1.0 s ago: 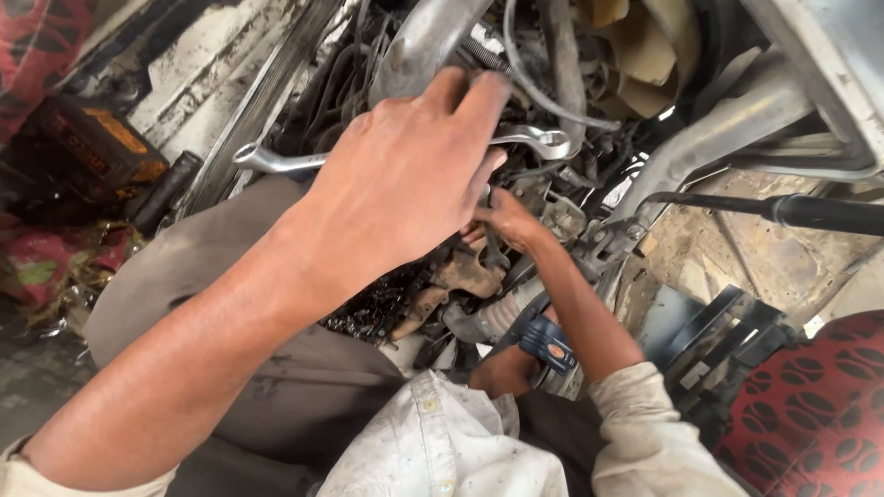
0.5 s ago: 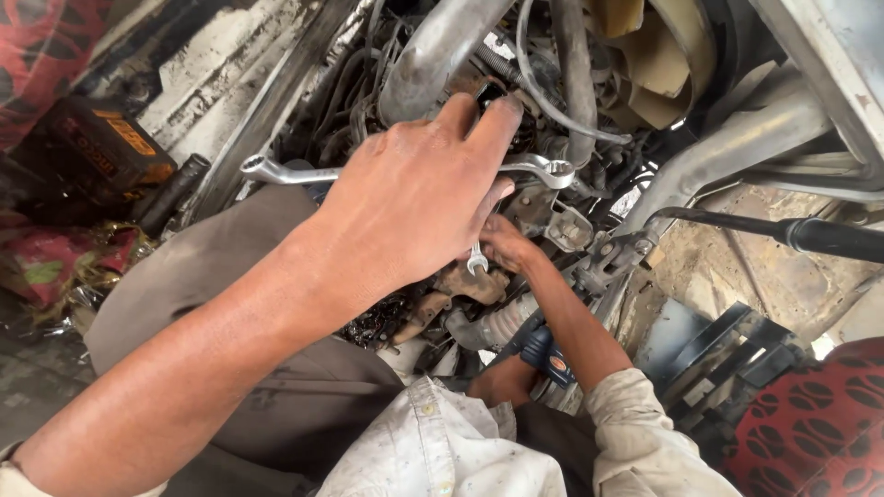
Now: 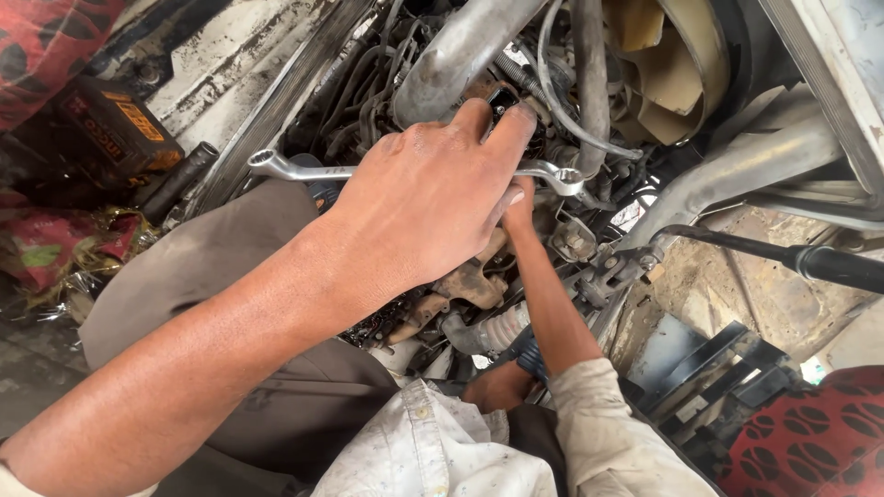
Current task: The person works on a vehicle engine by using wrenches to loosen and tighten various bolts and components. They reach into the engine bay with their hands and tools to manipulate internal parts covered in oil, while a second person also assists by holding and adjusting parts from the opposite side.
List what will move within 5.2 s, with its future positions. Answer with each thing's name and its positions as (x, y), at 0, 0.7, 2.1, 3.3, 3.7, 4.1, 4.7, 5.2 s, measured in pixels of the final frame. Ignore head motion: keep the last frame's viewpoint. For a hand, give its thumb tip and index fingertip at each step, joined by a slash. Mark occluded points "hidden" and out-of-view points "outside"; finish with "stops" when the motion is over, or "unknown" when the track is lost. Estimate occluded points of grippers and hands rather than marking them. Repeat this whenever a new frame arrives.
long silver double-ended ring wrench: (414, 173) (416, 170) (448, 188) (460, 208) (471, 202) (474, 204) (475, 170) (508, 149)
left hand: (515, 191)/(504, 128) (519, 189)/(507, 120) (449, 200)/(442, 201) (457, 219)/(469, 234) (468, 210)/(474, 215) (462, 201)/(474, 206) (457, 218)/(467, 184) (493, 145)/(503, 153)
right hand: (492, 171)/(493, 171) (468, 186)/(448, 180) (466, 153)/(452, 150) (466, 142)/(464, 147) (461, 153)/(461, 149) (472, 153)/(462, 153) (504, 194)/(475, 198) (514, 164)/(495, 167)

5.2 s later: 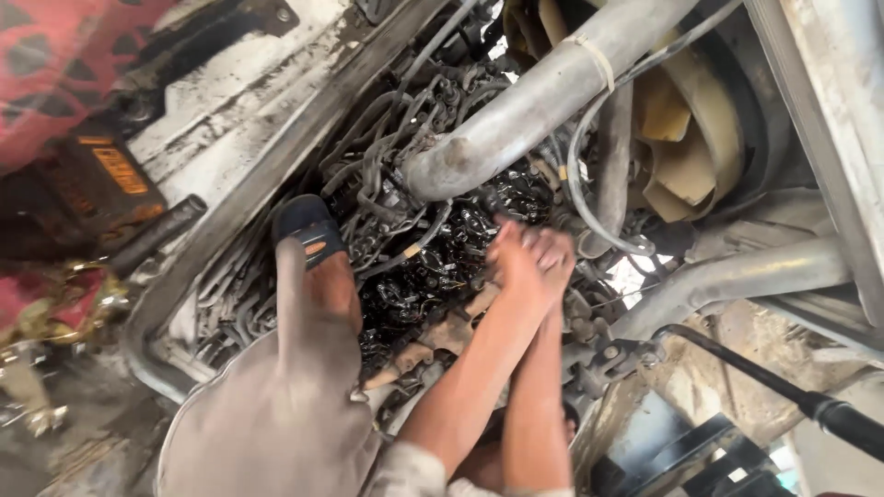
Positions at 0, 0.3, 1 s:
long silver double-ended ring wrench: (522, 240) (542, 222) (567, 165)
left hand: (505, 229)/(515, 240) (527, 214)/(539, 221) (584, 179)/(594, 189)
right hand: (529, 260)/(508, 258) (530, 210)/(518, 208) (518, 161)/(519, 155)

